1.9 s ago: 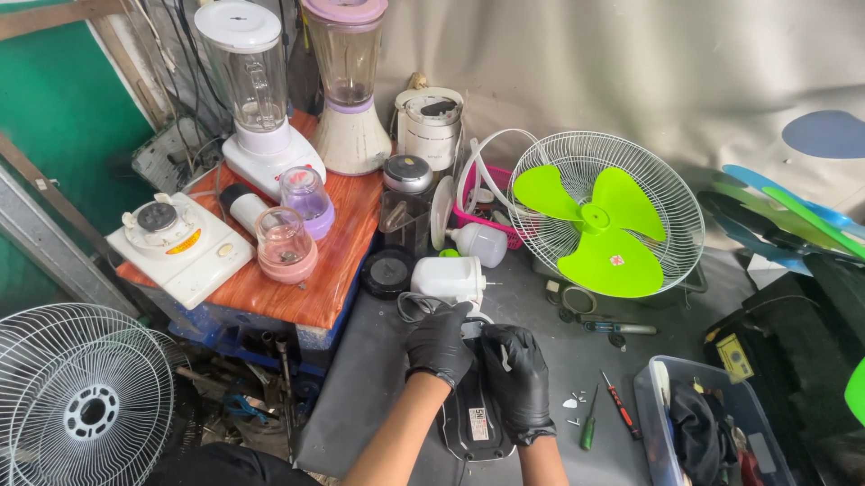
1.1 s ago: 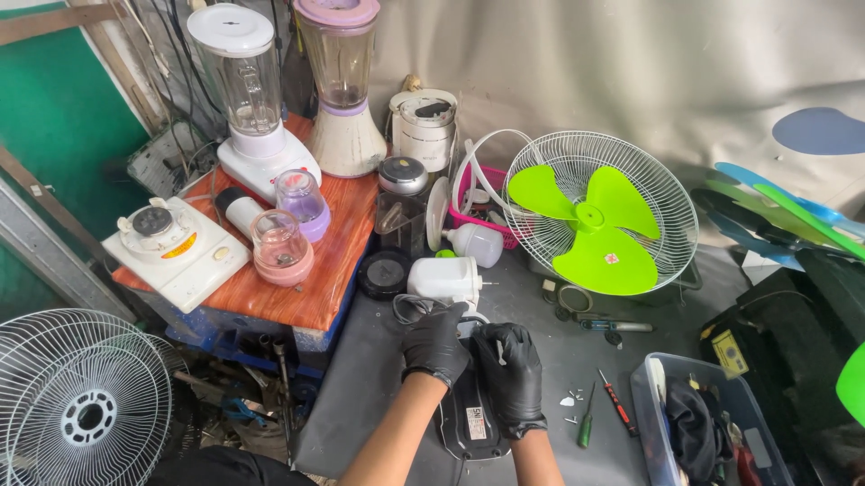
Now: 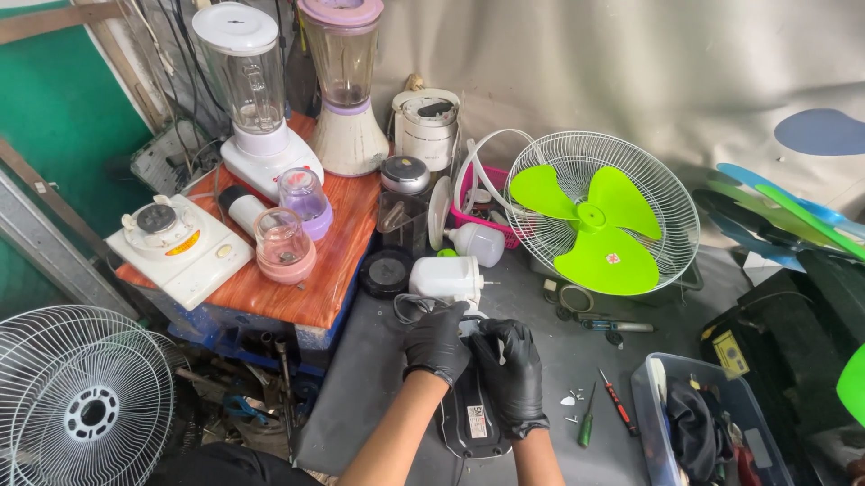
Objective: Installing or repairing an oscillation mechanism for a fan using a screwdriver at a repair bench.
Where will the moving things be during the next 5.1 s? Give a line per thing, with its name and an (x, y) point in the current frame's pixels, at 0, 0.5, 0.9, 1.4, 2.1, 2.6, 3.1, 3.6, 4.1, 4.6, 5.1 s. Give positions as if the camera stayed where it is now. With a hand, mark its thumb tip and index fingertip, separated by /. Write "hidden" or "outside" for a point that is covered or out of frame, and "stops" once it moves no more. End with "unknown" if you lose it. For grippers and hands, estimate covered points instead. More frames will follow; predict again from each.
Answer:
left hand: (455, 341)/(470, 311) (455, 342)/(470, 309) (467, 345)/(468, 307) (462, 349)/(464, 297) (483, 357)/(447, 305) (485, 353)/(450, 312) (424, 326)/(441, 329) (418, 321)/(440, 325) (421, 321)/(441, 322) (418, 321)/(444, 324) (417, 319)/(445, 330)
right hand: (480, 338)/(484, 334) (477, 343)/(487, 333) (579, 373)/(584, 355) (578, 429)/(574, 400) (582, 411)/(577, 396) (549, 390)/(548, 380) (440, 349)/(443, 336) (436, 340)/(445, 329) (438, 340)/(442, 329) (438, 341)/(441, 330) (433, 335)/(434, 331)

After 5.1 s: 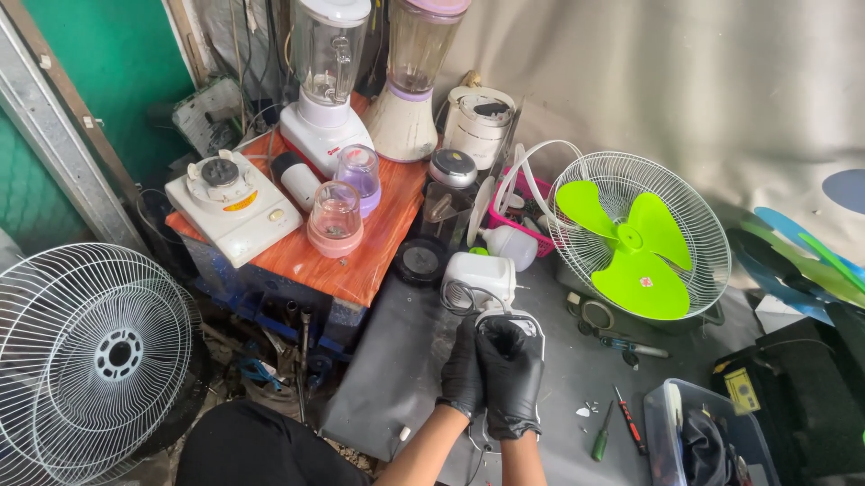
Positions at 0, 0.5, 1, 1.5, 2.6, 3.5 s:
left hand: (472, 315)/(490, 329) (470, 316)/(487, 330) (469, 318)/(483, 323) (468, 316)/(482, 333) (471, 314)/(482, 318) (468, 319)/(487, 310)
right hand: (482, 332)/(485, 328) (482, 332)/(482, 331) (479, 333)/(478, 335) (482, 333)/(479, 333) (480, 342)/(473, 337) (482, 338)/(479, 351)

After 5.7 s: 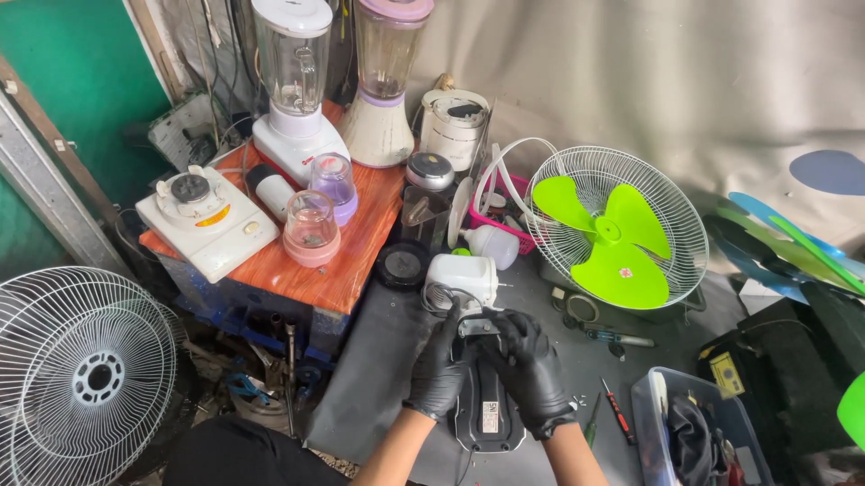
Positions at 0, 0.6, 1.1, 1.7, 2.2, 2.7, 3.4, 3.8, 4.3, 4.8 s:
white fan motor with black-backed base: (477, 352) (479, 351) (482, 353) (484, 352) (493, 347) (468, 347) (499, 350) (503, 349) (507, 349) (511, 350)
left hand: (471, 346)/(457, 302) (460, 334)/(470, 305) (469, 337)/(467, 301) (474, 326)/(474, 297) (489, 332)/(491, 306) (457, 318)/(463, 295) (507, 329)/(507, 304) (504, 329)/(502, 306) (504, 331)/(505, 305) (547, 334)/(530, 315)
right hand: (486, 342)/(486, 315) (505, 338)/(498, 317) (506, 337)/(504, 314) (514, 342)/(501, 331) (528, 356)/(504, 364) (493, 341)/(485, 335) (525, 358)/(507, 355) (529, 353)/(545, 329) (536, 354)/(546, 326) (543, 364)/(547, 341)

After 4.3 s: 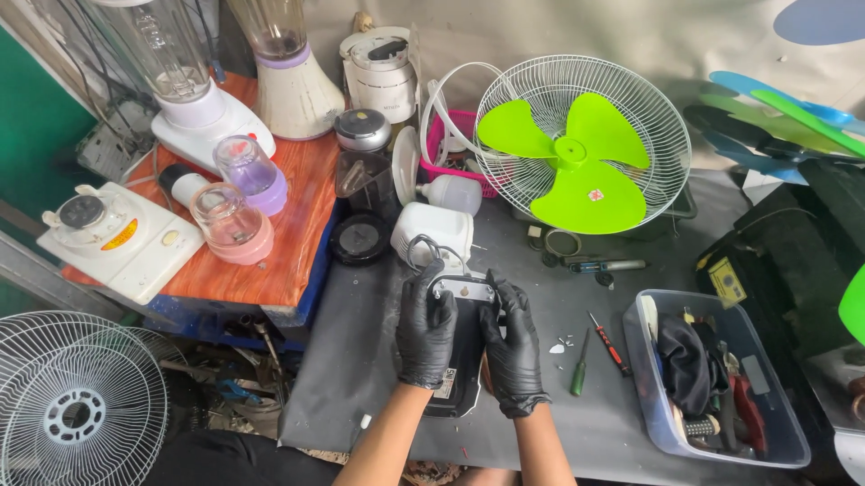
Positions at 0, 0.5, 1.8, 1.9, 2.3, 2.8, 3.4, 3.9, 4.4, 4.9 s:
white fan motor with black-backed base: (453, 312) (459, 312) (474, 311) (473, 312) (477, 307) (481, 304) (482, 306) stops
screwdriver with red-brown handle: (487, 373) (487, 373) (585, 319) (582, 318) (574, 328) (580, 343) (582, 348) (577, 349) (571, 348) (580, 351)
left hand: (445, 294)/(440, 265) (493, 288)/(470, 270) (512, 300)/(493, 271) (511, 299)/(491, 271) (515, 300)/(497, 270) (521, 297)/(502, 272) stops
right hand: (487, 311)/(493, 278) (502, 318)/(502, 292) (589, 329)/(597, 323) (591, 332)/(601, 322) (583, 343)/(601, 336) (591, 359)/(611, 354) (592, 360)/(607, 356) (585, 367)/(600, 359) (589, 377)/(570, 364) (584, 369)/(582, 366)

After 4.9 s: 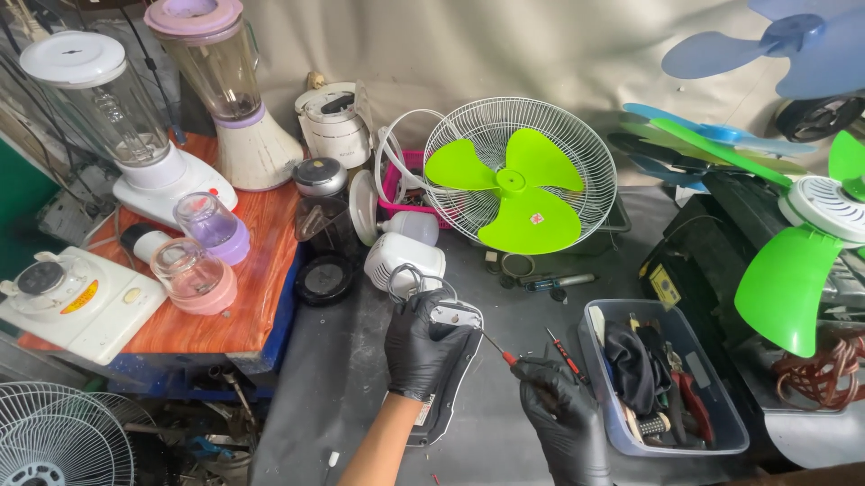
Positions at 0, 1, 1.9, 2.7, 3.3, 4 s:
right hand: (523, 380)/(519, 377) (521, 388)/(521, 374) (527, 374)/(527, 362) (519, 369)/(521, 372) (519, 370)/(527, 367) (519, 377)/(537, 357)

